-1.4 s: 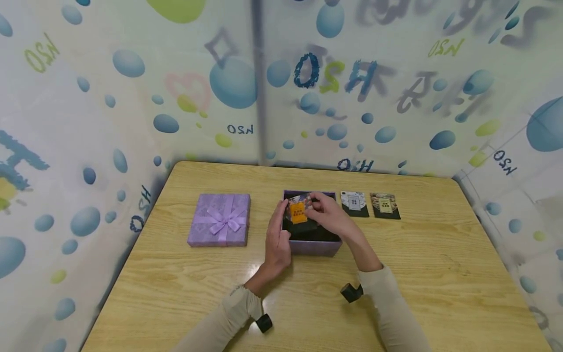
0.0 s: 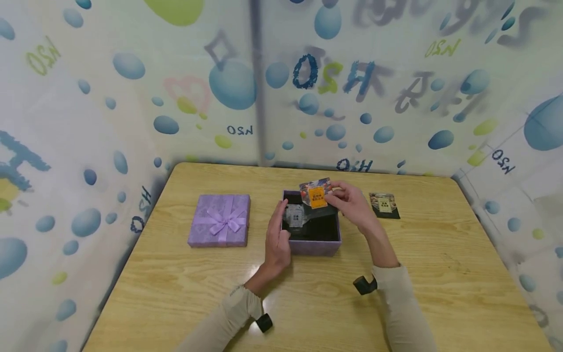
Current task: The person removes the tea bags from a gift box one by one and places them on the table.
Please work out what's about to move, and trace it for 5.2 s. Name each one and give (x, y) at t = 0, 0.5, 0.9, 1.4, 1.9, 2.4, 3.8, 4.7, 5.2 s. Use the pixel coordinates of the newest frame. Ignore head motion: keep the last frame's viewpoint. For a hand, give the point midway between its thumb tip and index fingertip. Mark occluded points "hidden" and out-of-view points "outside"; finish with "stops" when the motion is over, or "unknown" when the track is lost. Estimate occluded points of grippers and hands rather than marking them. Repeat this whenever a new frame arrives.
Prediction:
tea bag with orange label: (318, 198) (333, 197) (347, 197) (362, 199) (385, 197) (397, 196) (415, 205) stops
right hand: (323, 191) (338, 190) (351, 190) (366, 192) (387, 191) (401, 192) (422, 205) (426, 210) (409, 196)

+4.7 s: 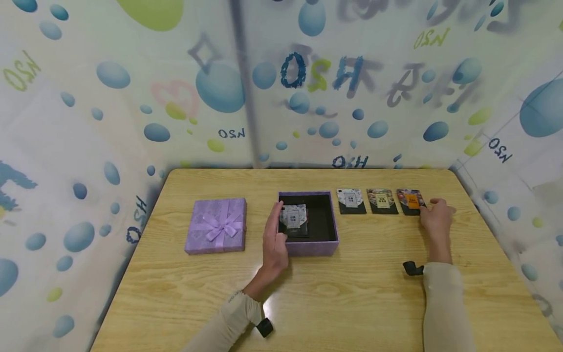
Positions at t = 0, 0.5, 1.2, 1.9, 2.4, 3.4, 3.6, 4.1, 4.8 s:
tea bag with white label: (294, 220) (294, 220) (294, 220) (292, 220) (291, 221) (292, 219) (293, 222) (292, 224) (305, 217)
right hand: (424, 204) (406, 191) (340, 195) (298, 213) (290, 219) (287, 215) (289, 212) (288, 217) (305, 206)

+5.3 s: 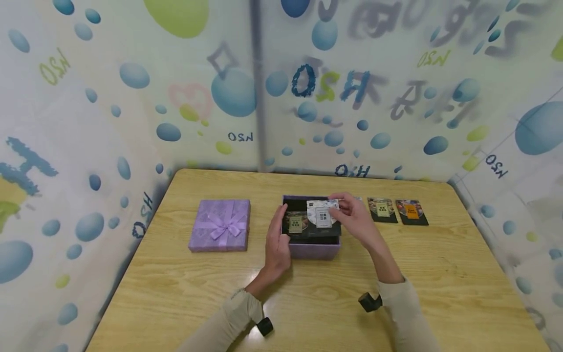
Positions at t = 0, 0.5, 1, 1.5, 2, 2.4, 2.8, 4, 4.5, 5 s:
tea bag with white label: (324, 218) (338, 219) (352, 220) (361, 228) (361, 237) stops
right hand: (325, 205) (339, 207) (353, 208) (361, 218) (360, 226) (362, 228) (364, 228) (348, 215) (331, 215) (313, 215)

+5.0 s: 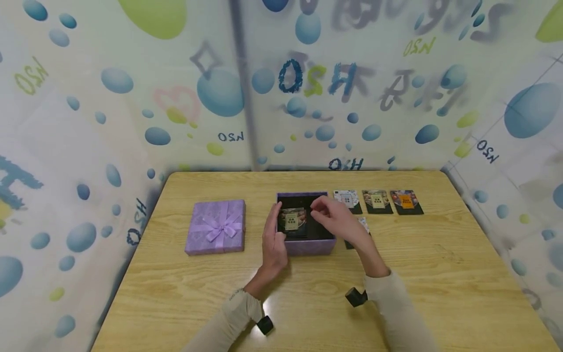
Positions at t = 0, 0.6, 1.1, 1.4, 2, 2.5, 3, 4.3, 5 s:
tea bag with yellow-green label: (293, 223) (290, 223) (290, 223) (291, 222) (290, 220) (290, 215) (298, 211) (335, 210) (360, 211)
right hand: (307, 211) (285, 224) (290, 220) (290, 218) (293, 213) (290, 209) (300, 206) (341, 204) (369, 204)

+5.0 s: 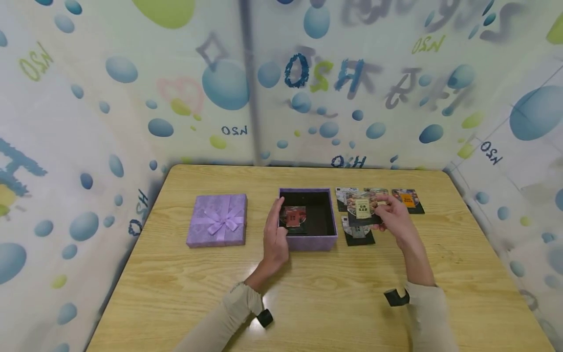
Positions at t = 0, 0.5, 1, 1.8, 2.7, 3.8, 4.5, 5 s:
tea bag with yellow-green label: (362, 209) (376, 217) (381, 226) (389, 229) stops
right hand: (371, 202) (385, 209) (388, 220) (399, 228) (400, 230) (332, 208) (301, 210) (292, 216)

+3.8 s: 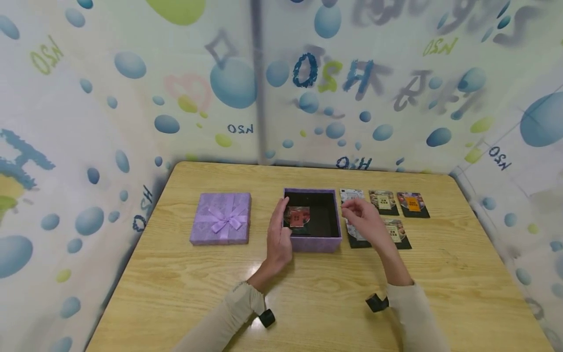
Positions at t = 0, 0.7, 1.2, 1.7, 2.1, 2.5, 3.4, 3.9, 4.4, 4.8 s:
tea bag with red label: (297, 220) (297, 220) (296, 221) (297, 221) (296, 219) (297, 216) (301, 209) (314, 205) (324, 206) (336, 205)
right hand: (337, 210) (306, 211) (296, 216) (301, 214) (301, 215) (299, 211) (303, 200) (320, 198) (331, 200) (343, 200)

